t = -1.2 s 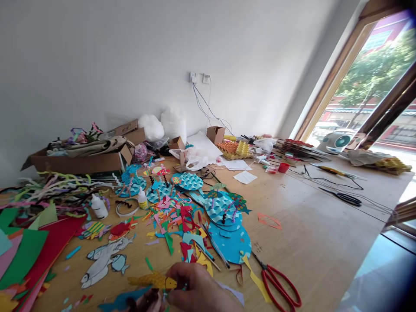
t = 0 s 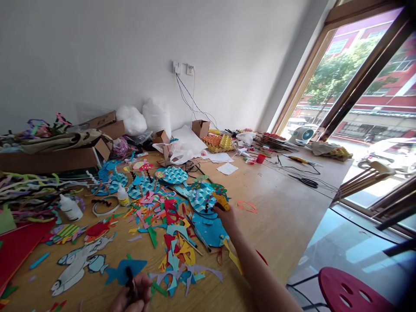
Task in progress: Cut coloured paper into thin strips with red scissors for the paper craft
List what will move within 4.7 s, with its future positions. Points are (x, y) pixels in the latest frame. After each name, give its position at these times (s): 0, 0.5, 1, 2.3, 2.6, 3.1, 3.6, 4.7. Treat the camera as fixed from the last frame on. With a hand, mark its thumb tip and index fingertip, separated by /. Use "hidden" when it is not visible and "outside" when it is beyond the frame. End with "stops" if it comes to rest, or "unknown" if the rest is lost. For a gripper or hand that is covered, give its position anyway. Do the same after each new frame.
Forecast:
yellow paper fish on a pipe cleaner: (222, 201) (218, 204) (229, 194) (185, 245) (176, 243) (137, 242) (134, 241) (126, 225)
blue paper fish on a pipe cleaner: hidden hidden (132, 258) (167, 249) (159, 251) (118, 243) (111, 233) (80, 235)
right hand: (215, 204)/(215, 203) (213, 204)/(214, 203) (210, 202)/(213, 202) (175, 255)/(178, 258) (168, 257)/(173, 258) (133, 260)/(139, 261) (118, 254)/(120, 249) (112, 243)/(112, 249)

